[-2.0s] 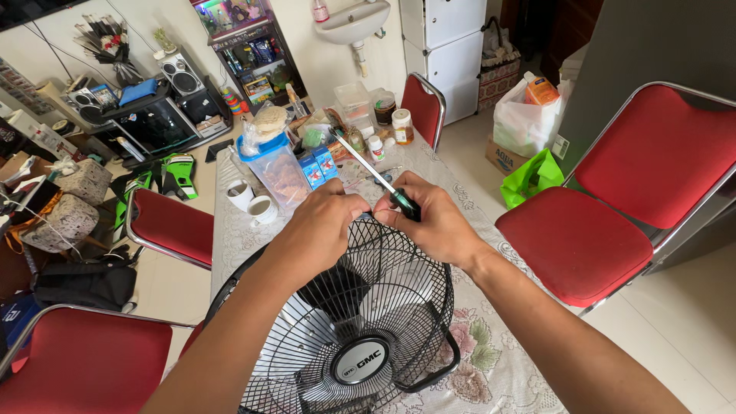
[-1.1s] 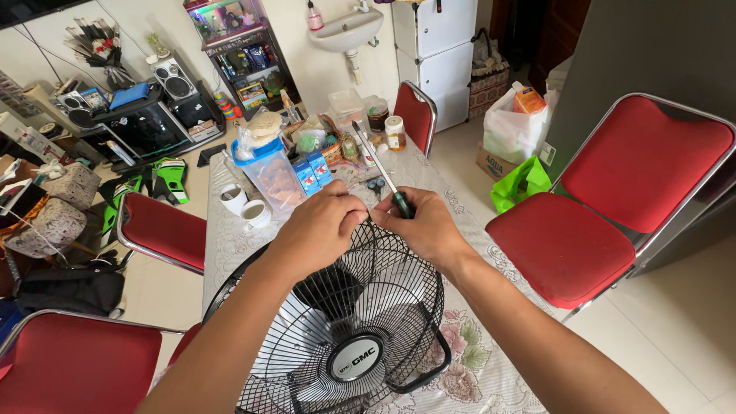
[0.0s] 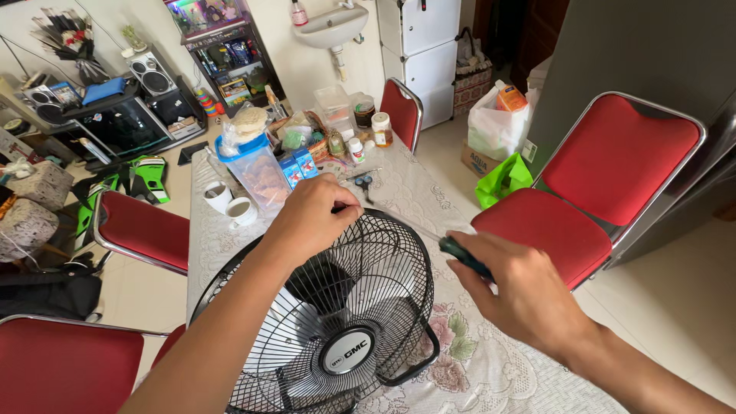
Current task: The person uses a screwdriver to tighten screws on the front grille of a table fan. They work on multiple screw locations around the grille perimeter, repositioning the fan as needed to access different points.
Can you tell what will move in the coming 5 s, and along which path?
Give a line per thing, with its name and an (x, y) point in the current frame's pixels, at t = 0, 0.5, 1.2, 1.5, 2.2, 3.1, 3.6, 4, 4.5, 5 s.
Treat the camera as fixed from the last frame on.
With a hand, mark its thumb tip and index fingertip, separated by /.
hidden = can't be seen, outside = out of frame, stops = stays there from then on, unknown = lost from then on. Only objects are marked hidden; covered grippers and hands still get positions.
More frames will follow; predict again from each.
green-handled screwdriver: (443, 243) (443, 248) (432, 250) (414, 254) (428, 239) (427, 238) (421, 243) (419, 249) (421, 248) (417, 256)
right hand: (452, 266)/(448, 236) (460, 271)/(457, 241) (479, 280)/(452, 228) (452, 282)/(450, 281) (454, 265)/(458, 239) (447, 270)/(457, 248) (441, 260)/(446, 265) (421, 271)/(438, 257) (429, 277)/(448, 260) (444, 250)/(416, 274)

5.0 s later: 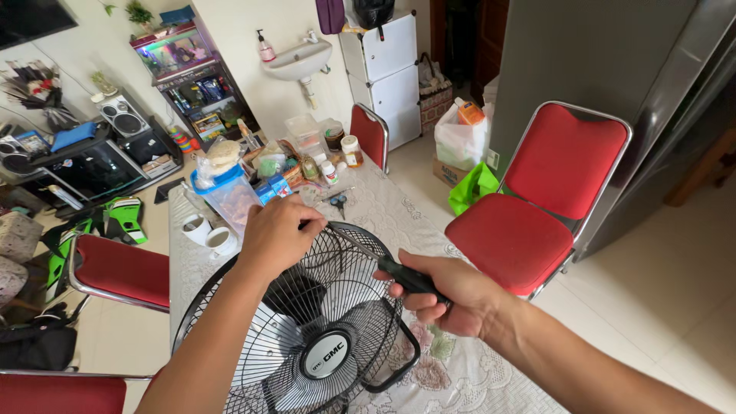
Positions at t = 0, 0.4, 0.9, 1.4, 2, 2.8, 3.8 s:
green-handled screwdriver: (383, 263) (386, 281) (391, 358) outside outside outside outside
left hand: (322, 225)/(318, 226) (329, 260)/(311, 213) (287, 348)/(258, 321) outside outside stops
right hand: (406, 255)/(384, 280) (406, 274)/(384, 302) (382, 399)/(391, 391) outside outside outside outside

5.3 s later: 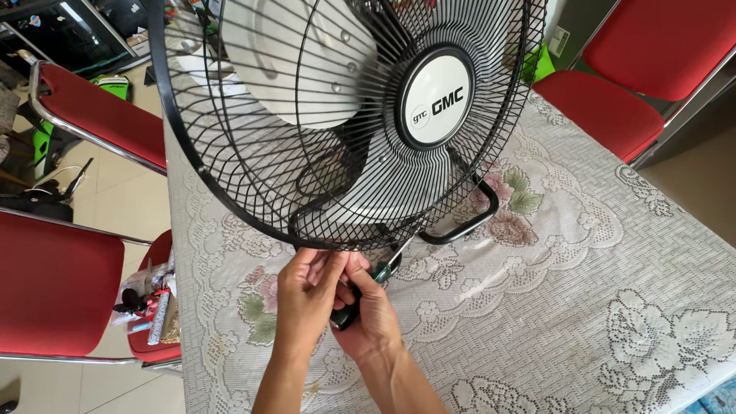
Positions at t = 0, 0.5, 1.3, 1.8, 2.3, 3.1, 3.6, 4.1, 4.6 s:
green-handled screwdriver: (386, 266) (362, 271) (417, 356) (406, 327) (406, 321) (407, 313) (402, 316) (409, 316) (400, 318)
left hand: (343, 249)/(351, 248) (338, 245)/(341, 240) (334, 252)/(344, 250) (337, 253)/(344, 249) (336, 253)/(346, 250) (338, 253)/(343, 260) stops
right hand: (352, 255)/(348, 261) (351, 255)/(346, 272) (420, 380)/(427, 358) (408, 352)/(420, 321) (414, 353)/(420, 313) (433, 339)/(432, 357) (428, 323)/(426, 335) (423, 347)/(437, 340) (427, 338)/(415, 356)

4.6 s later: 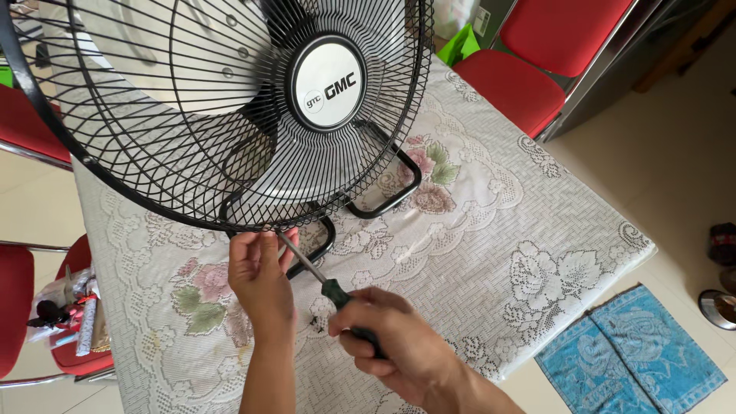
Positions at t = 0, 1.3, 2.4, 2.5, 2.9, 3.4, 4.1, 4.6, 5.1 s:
green-handled screwdriver: (327, 284) (327, 291) (333, 321) (368, 311) (454, 195) (423, 160) (415, 159) stops
left hand: (267, 234)/(270, 237) (267, 237)/(271, 238) (224, 257)/(229, 244) (224, 264)/(225, 250) (371, 200)/(368, 191) (384, 176)/(388, 173) (384, 176)/(389, 173) (384, 177)/(387, 175) (384, 181)/(389, 185)
right hand: (351, 298)/(343, 316) (352, 285)/(325, 305) (326, 339)/(336, 331) (348, 324)/(354, 323) (425, 206)/(423, 206) (400, 170)/(400, 173) (392, 171)/(395, 180) (392, 170)/(394, 182) (392, 177)/(394, 184)

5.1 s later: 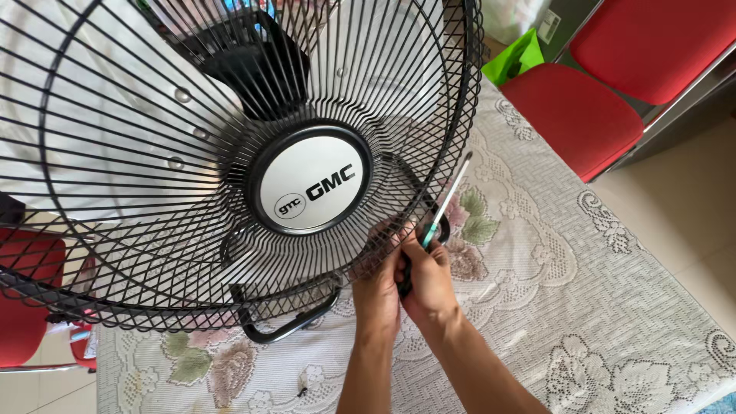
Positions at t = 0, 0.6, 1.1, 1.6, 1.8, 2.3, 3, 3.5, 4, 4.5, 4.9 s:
green-handled screwdriver: (436, 223) (431, 227) (428, 228) (436, 217) (451, 234) (458, 300) (458, 299) (460, 297) (460, 297) (450, 298) (453, 294)
left hand: (395, 241)/(400, 245) (396, 247)/(400, 240) (400, 234)/(402, 223) (401, 232)/(397, 222) (406, 235)/(399, 223) (400, 236)/(397, 227) (402, 234)/(400, 226) (400, 236)/(397, 224) (400, 235)/(400, 224) (397, 236)/(398, 228) (403, 242)/(402, 230)
right hand: (406, 236)/(406, 245) (403, 237)/(405, 247) (407, 228)/(409, 242) (409, 229)/(419, 239) (426, 251)/(433, 265) (459, 325)/(466, 290) (460, 319)/(467, 284) (462, 317)/(472, 282) (462, 319)/(473, 279) (459, 328)/(470, 317) (476, 293)/(457, 317)

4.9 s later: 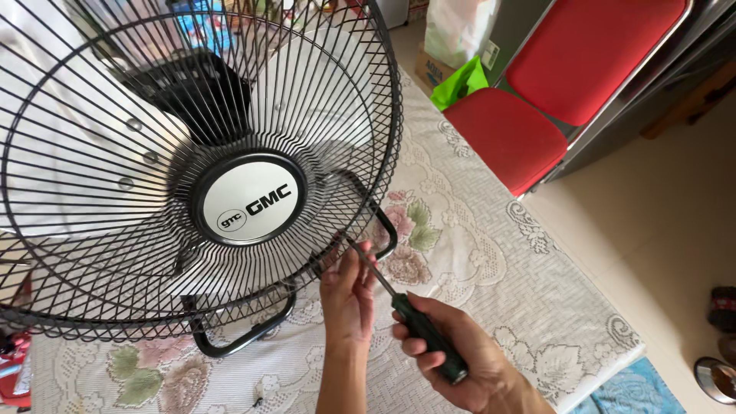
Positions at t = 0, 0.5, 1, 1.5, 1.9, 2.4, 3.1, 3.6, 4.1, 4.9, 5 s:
green-handled screwdriver: (396, 297) (390, 298) (396, 295) (394, 295) (400, 291) (401, 354) (246, 389) (268, 385) outside outside outside
left hand: (352, 253)/(352, 242) (347, 250)/(342, 246) (351, 247)/(351, 245) (352, 248)/(354, 247) (355, 247)/(347, 242) (334, 288)/(333, 265) (155, 392)/(170, 372) (144, 394)/(145, 376) outside outside outside
right hand: (415, 294)/(400, 317) (413, 317)/(417, 315) (423, 320)/(435, 313) (425, 312)/(411, 326) (432, 308)/(413, 325) (423, 394)/(400, 406) (248, 406)/(266, 389) (260, 412)/(275, 404) outside/(8, 407) outside outside

